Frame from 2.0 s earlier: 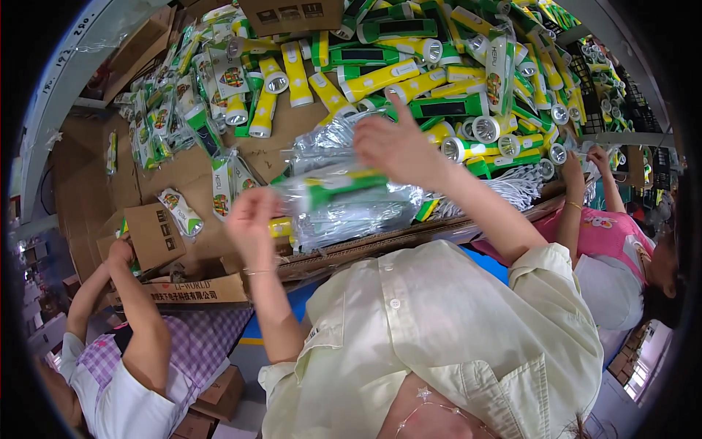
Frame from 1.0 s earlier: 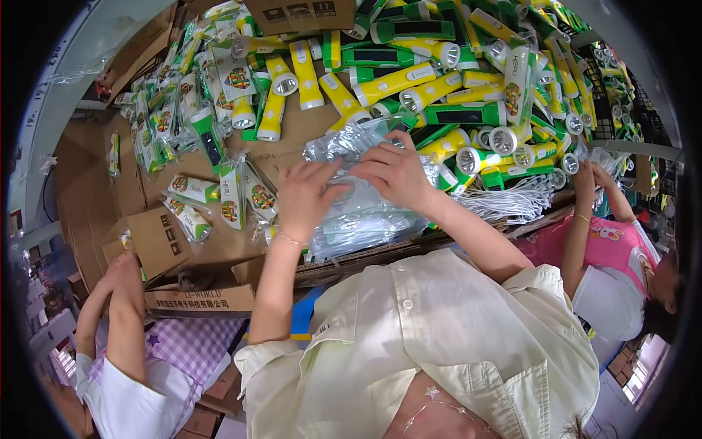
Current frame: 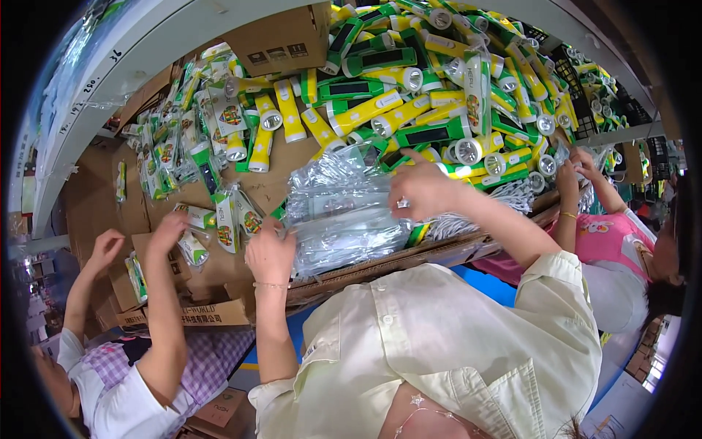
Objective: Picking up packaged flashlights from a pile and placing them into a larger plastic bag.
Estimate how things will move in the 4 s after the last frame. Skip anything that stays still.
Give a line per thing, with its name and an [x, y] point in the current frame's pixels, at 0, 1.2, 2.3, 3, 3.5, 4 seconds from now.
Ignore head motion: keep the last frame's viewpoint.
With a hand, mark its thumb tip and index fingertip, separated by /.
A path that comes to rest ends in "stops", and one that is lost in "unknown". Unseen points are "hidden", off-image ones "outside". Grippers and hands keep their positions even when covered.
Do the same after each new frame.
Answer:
green and yellow flashlight: hidden [353, 216] [355, 217] [356, 212] [361, 214] [379, 208]
clear printed plastic bag: [340, 214] [350, 234] [353, 214] [352, 207] [357, 212] [371, 208]
short white cable: hidden hidden [469, 205] [352, 200] [350, 208] hidden
left hand: [292, 228]/[285, 223] [324, 225]/[324, 221] [311, 221]/[308, 217] [320, 215]/[314, 218] [328, 224]/[326, 218] [316, 222]/[317, 218]
right hand: [402, 212]/[401, 210] [373, 222]/[351, 202] [474, 195]/[477, 192] [382, 203]/[379, 202] [388, 207]/[380, 202] [327, 223]/[330, 216]

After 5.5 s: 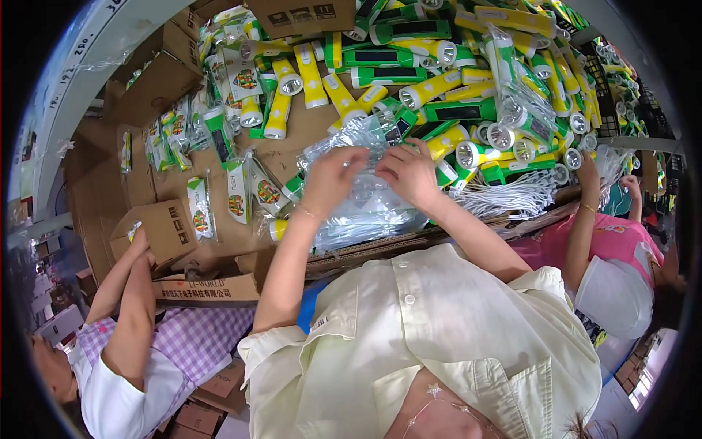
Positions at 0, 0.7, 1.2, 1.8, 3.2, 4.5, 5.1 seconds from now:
green and yellow flashlight: hidden [376, 40] [376, 40] [376, 40] [372, 201] [396, 195] [393, 202]
clear printed plastic bag: [362, 189] [373, 198] [368, 186] [365, 189] [369, 179] [379, 178] [374, 174]
short white cable: hidden hidden hidden hidden hidden [434, 189] [380, 190]
left hand: [357, 165]/[358, 151] [352, 204]/[346, 200] [351, 204]/[346, 200] [313, 201]/[303, 209] [337, 199]/[334, 188] [341, 199]/[337, 198] [355, 204]/[354, 198]
right hand: [381, 170]/[385, 167] [395, 194]/[393, 193] [406, 198]/[390, 192] [395, 68]/[391, 60] [405, 196]/[398, 187] [478, 169]/[471, 161] [423, 188]/[423, 183]

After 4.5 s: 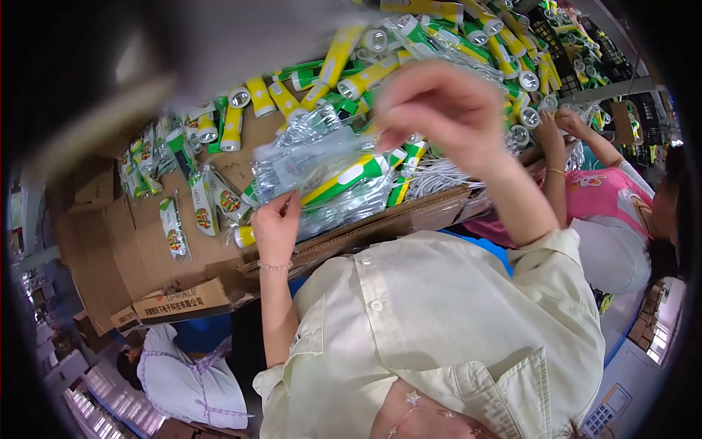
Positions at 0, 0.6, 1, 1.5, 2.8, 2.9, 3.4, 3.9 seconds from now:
green and yellow flashlight: [343, 181] [340, 188] [349, 178] [216, 205] hidden hidden hidden hidden
green and yellow flashlight: [335, 60] [335, 60] [335, 60] [335, 60] [335, 60] [335, 60] [335, 60] [318, 60]
clear printed plastic bag: [329, 170] [323, 166] [322, 166] [216, 206] hidden hidden hidden hidden
clear printed plastic bag: hidden hidden hidden hidden [328, 189] [324, 204] [315, 197] [333, 207]
short white cable: [346, 148] [331, 181] hidden hidden hidden hidden hidden hidden
left hand: [294, 195]/[292, 196] [307, 198]/[307, 192] [297, 207]/[298, 205] [150, 234]/[156, 238] [303, 190]/[301, 185] [291, 197]/[288, 193] [267, 205]/[255, 209] [276, 209]/[273, 209]
right hand: [388, 119]/[379, 113] [375, 173]/[374, 168] [304, 206]/[304, 197] [335, 149]/[335, 142] [341, 174]/[339, 170] [355, 179]/[348, 176] [372, 176]/[367, 172] [338, 66]/[328, 64]

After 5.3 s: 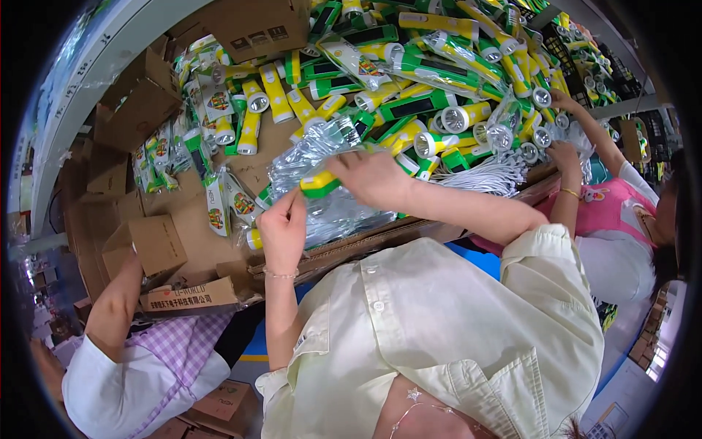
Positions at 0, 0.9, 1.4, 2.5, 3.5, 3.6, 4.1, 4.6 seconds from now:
green and yellow flashlight: [335, 178] [348, 190] [329, 194] [340, 186] [346, 171] [344, 172] [256, 181] [156, 191]
clear printed plastic bag: [340, 200] [346, 188] [330, 192] [340, 186] [346, 173] [344, 174] [259, 184] [154, 195]
short white cable: hidden [449, 185] [298, 195] [318, 183] hidden hidden hidden hidden
left hand: [300, 199]/[300, 190] [297, 195]/[297, 194] [303, 192]/[300, 191] [309, 195]/[307, 193] [298, 206]/[303, 205] [297, 207]/[301, 205] [191, 206]/[197, 211] [141, 212]/[134, 216]
right hand: [352, 184]/[333, 165] [458, 181]/[462, 178] [341, 178]/[336, 172] [331, 182]/[330, 177] [303, 206]/[300, 195] [301, 209]/[299, 200] [327, 141]/[331, 134] [348, 174]/[345, 161]

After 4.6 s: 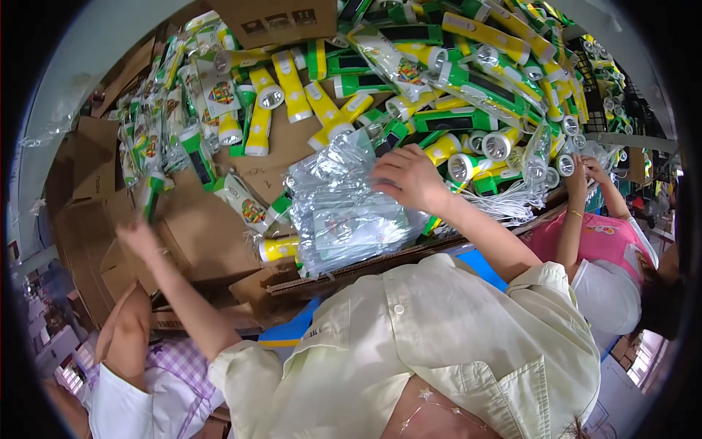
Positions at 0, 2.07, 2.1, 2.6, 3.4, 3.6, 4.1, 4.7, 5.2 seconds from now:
green and yellow flashlight: [366, 85] [366, 85] [366, 85] [362, 88] [375, 136] [368, 225] [346, 224] [367, 220] [366, 222]
clear printed plastic bag: [356, 225] [360, 235] [359, 234] [353, 219] [356, 223] [357, 237] [353, 224] [367, 210] [364, 214]
short white cable: hidden hidden hidden hidden hidden hidden hidden [481, 202] [505, 174]
left hand: [136, 219]/[128, 224] [335, 229]/[328, 227] [328, 229]/[322, 226] [302, 226]/[294, 228] [314, 216]/[309, 232] [321, 216]/[319, 236] [300, 224]/[304, 223] [315, 218]/[310, 221] [321, 217]/[314, 222]
right hand: [376, 189]/[375, 176] [377, 223]/[359, 225] [380, 222]/[362, 224] [344, 113]/[348, 104] [363, 170]/[353, 137] [363, 227]/[346, 209] [380, 223]/[360, 204] [492, 198]/[492, 194] [523, 180]/[518, 175]

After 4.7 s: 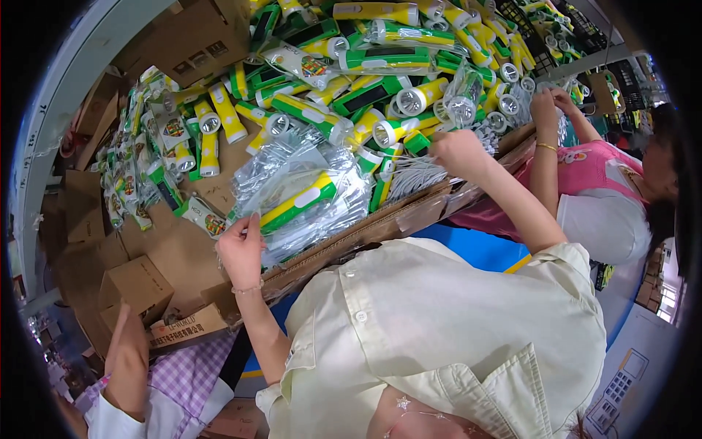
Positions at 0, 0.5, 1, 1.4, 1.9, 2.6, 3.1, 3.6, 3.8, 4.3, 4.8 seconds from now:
green and yellow flashlight: [298, 204] [294, 205] [288, 212] [296, 208] [288, 214] [259, 237] [139, 261] [149, 250] stops
clear printed plastic bag: [296, 195] [292, 198] [285, 201] [288, 198] [287, 210] [260, 237] [138, 264] [148, 253] stops
short white cable: [428, 167] [414, 118] [283, 218] [285, 205] hidden hidden hidden hidden hidden hidden hidden
stack of clear plastic bags: [313, 214] [313, 214] [313, 214] [313, 214] [313, 214] [313, 214] [313, 214] [306, 213] [304, 212] [321, 176] [309, 195]
left hand: [257, 215]/[257, 220] [261, 213]/[259, 220] [259, 217]/[260, 223] [269, 221]/[269, 214] [255, 233]/[255, 229] [209, 268]/[209, 271] [124, 276]/[127, 279] [273, 230]/[254, 218] [286, 235]/[265, 226] [292, 251]/[225, 221] [280, 232]/[276, 197]
right hand: [438, 160]/[437, 156] [436, 118]/[428, 114] [310, 195]/[294, 198] [327, 186]/[329, 182] [279, 212]/[280, 205] [277, 191]/[278, 180] [309, 203]/[302, 185] [295, 216]/[273, 170] [301, 212]/[281, 172] [348, 182]/[341, 164] [327, 246]/[322, 233]

